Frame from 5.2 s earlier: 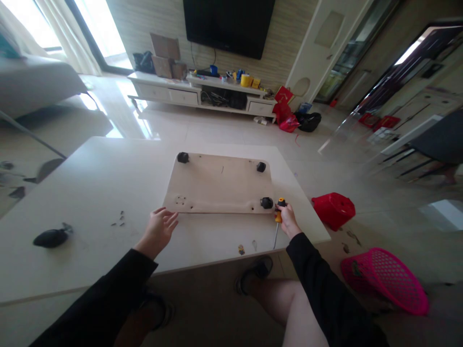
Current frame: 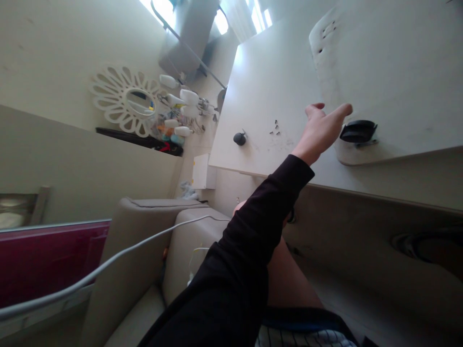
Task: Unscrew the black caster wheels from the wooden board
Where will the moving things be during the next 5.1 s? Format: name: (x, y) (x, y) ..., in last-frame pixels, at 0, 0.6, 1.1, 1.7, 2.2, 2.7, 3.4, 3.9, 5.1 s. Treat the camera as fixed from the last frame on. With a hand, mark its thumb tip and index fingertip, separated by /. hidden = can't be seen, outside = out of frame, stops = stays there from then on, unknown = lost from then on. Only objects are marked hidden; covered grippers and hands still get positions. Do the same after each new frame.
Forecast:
yellow and black screwdriver: hidden hidden hidden outside outside (460, 72) (431, 86) (432, 79) (442, 82)
left hand: (330, 102)/(327, 107) (352, 101)/(328, 100) (363, 129)/(367, 111) (353, 131)/(361, 114) (351, 125)/(359, 111) (350, 122)/(361, 110) (376, 129)/(401, 119) (403, 121)/(395, 123) (397, 123)/(395, 125)

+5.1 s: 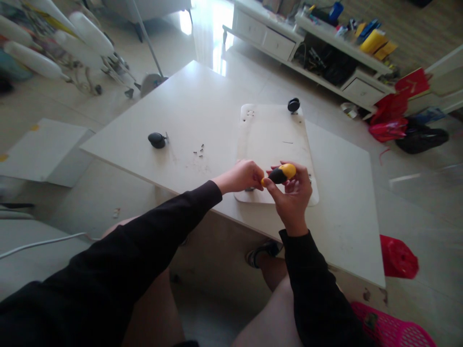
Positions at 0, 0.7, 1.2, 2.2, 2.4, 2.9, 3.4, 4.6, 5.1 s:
yellow and black screwdriver: (273, 177) (270, 175) (271, 177) (270, 176) (272, 177) (273, 176) (279, 180) (285, 174) (278, 172)
right hand: (260, 182)/(281, 165) (261, 182)/(279, 168) (260, 182)/(278, 169) (261, 183)/(278, 169) (259, 183)/(278, 167) (259, 183)/(279, 167) (267, 177)/(279, 165) (278, 173)/(305, 161) (269, 175)/(295, 160)

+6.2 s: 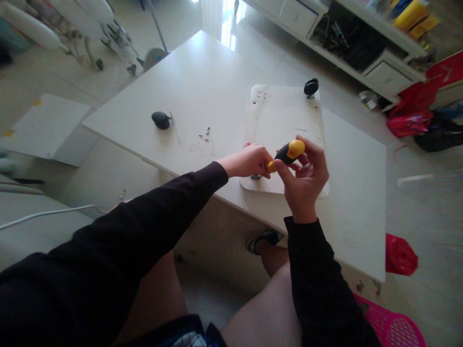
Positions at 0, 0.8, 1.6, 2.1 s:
right hand: (272, 166)/(295, 141) (272, 166)/(294, 144) (265, 171)/(288, 150) (266, 170)/(289, 151)

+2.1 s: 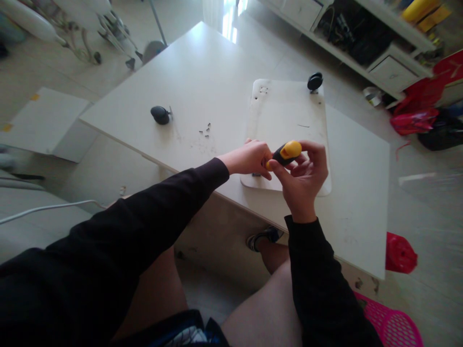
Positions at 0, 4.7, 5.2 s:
right hand: (268, 167)/(292, 147) (271, 163)/(302, 142) (272, 163)/(303, 143)

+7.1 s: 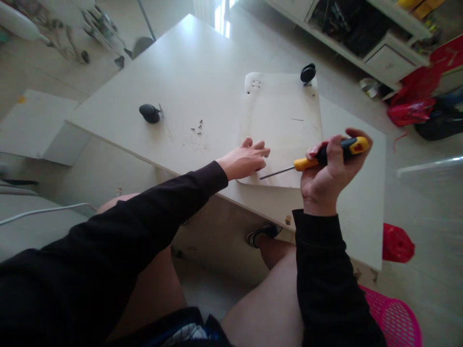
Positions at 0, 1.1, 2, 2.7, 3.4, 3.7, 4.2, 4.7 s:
yellow and black screwdriver: (318, 159) (316, 149) (280, 153) (262, 151) (263, 147) (264, 148) (262, 147) (269, 152)
right hand: (333, 133)/(346, 135) (322, 141)/(347, 134) (271, 159)/(297, 135) (259, 160)/(275, 130) (249, 160)/(268, 129) (250, 157)/(270, 132) (250, 155)/(269, 134) (253, 143)/(273, 132)

